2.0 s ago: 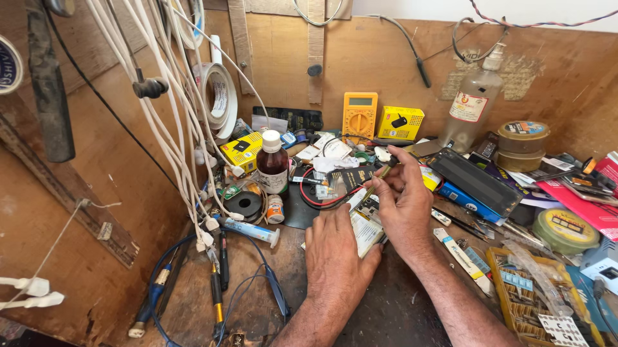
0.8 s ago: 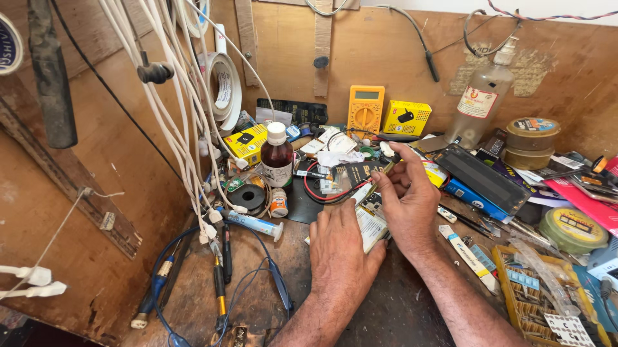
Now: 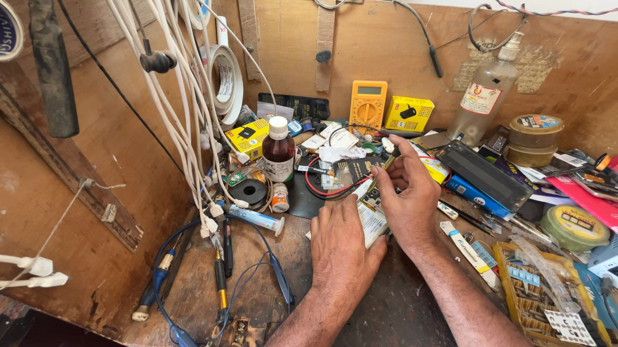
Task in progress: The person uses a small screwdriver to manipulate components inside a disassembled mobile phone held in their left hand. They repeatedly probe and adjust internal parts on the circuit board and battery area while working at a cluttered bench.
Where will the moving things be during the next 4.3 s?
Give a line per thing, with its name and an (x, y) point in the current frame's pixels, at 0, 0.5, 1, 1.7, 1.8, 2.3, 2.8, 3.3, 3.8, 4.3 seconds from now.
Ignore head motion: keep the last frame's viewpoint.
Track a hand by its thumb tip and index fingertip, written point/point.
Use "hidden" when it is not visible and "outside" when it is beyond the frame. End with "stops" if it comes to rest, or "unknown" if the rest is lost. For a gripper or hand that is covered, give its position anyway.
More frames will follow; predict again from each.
small gold precision screwdriver: (382, 168) (380, 168) (381, 166) (378, 174) (375, 176) (374, 178) (377, 174) (375, 173) (385, 172) (433, 192)
right hand: (375, 172)/(391, 137) (374, 172)/(389, 135) (369, 178)/(385, 137) (376, 163)/(383, 134) (379, 166)/(383, 136) (369, 166)/(378, 138) (377, 163)/(383, 132) (368, 167)/(380, 137) (391, 165)/(404, 132) (440, 185)/(459, 153)

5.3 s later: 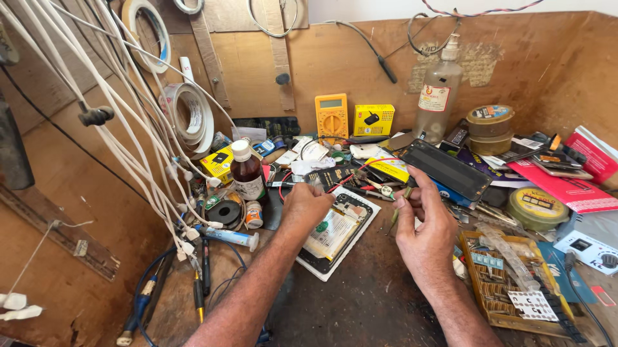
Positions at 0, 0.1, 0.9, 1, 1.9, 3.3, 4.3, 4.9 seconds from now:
small gold precision screwdriver: (402, 203) (401, 204) (399, 205) (399, 204) (396, 203) (410, 201) (415, 200) (404, 204)
left hand: (330, 199)/(319, 206) (331, 199)/(315, 201) (334, 201)/(327, 205) (333, 201)/(328, 205) (337, 203)/(330, 196) (387, 236)/(381, 223) (358, 240)/(320, 199) (350, 241)/(320, 200)
right hand: (401, 201)/(411, 169) (401, 200)/(412, 169) (399, 200)/(410, 170) (398, 199)/(410, 170) (389, 204)/(404, 173) (406, 198)/(433, 167) (414, 196)/(445, 168) (407, 194)/(422, 171)

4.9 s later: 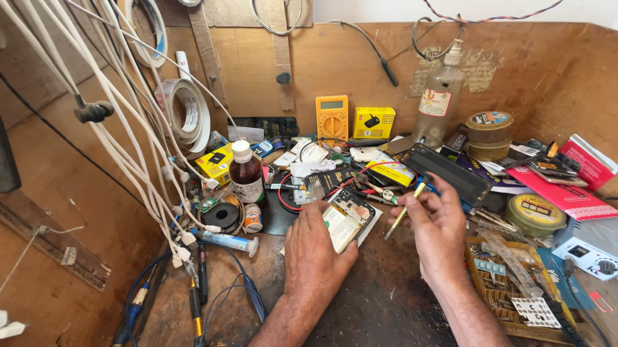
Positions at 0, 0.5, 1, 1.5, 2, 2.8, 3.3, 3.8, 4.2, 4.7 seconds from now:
small gold precision screwdriver: (407, 208) (365, 195) (361, 198) (362, 198) (413, 191) (402, 189) (389, 197) (380, 203) stops
left hand: (352, 245)/(322, 203) (353, 247)/(325, 209) (354, 248)/(325, 209) (353, 249)/(328, 215) (353, 247)/(324, 210) (351, 247)/(320, 210) (350, 247)/(318, 211) (351, 248)/(319, 214) stops
right hand: (411, 198)/(425, 175) (344, 206)/(350, 208) (343, 213)/(349, 212) (344, 211)/(352, 212) (411, 172)/(400, 167) (405, 186)/(423, 163) (388, 197)/(408, 166) (379, 200)/(395, 169) (370, 203)/(385, 171) (373, 206)/(397, 168)

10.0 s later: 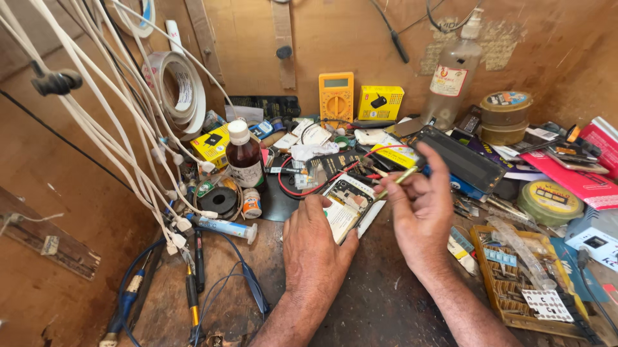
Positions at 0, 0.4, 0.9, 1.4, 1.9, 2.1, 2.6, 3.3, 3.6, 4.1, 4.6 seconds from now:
opened mobile phone with exposed battery: (337, 217) (337, 217) (331, 223) (329, 229) stops
small gold precision screwdriver: (399, 179) (417, 174) (420, 178) (404, 180) (382, 169) (381, 172) (382, 175) (380, 176) (378, 177) (377, 179) (365, 182)
left hand: (352, 235)/(325, 204) (353, 230)/(317, 193) (334, 209)/(340, 203) (339, 218)/(339, 198) (338, 222)/(337, 196) stops
right hand: (393, 182)/(420, 145) (409, 175)/(449, 145) (418, 177)/(457, 148) (400, 179)/(439, 144) (374, 172)/(404, 135) (372, 176)/(404, 138) (376, 177)/(410, 140) (373, 180)/(404, 142) (371, 182)/(402, 142) (369, 184)/(398, 144) (356, 192)/(379, 149)

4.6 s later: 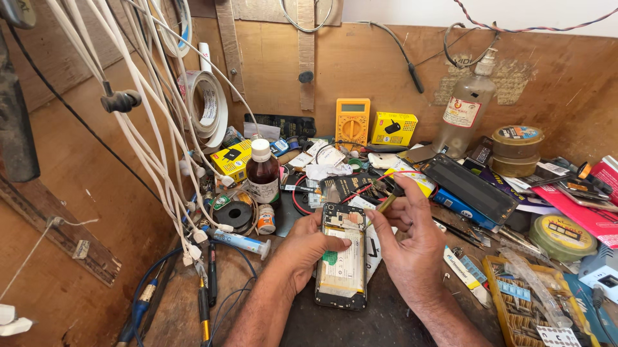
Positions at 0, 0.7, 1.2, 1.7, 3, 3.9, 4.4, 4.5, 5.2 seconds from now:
small gold precision screwdriver: (383, 206) (383, 208) (383, 207) (383, 208) (392, 206) (421, 232) (443, 228) (446, 226) (361, 215)
right hand: (374, 215)/(399, 176) (385, 207)/(398, 173) (377, 210)/(394, 176) (390, 203)/(396, 172) (397, 203)/(419, 165) (415, 236)/(418, 216) (439, 219)/(436, 221) (445, 217)/(440, 221) (347, 231)/(355, 225)

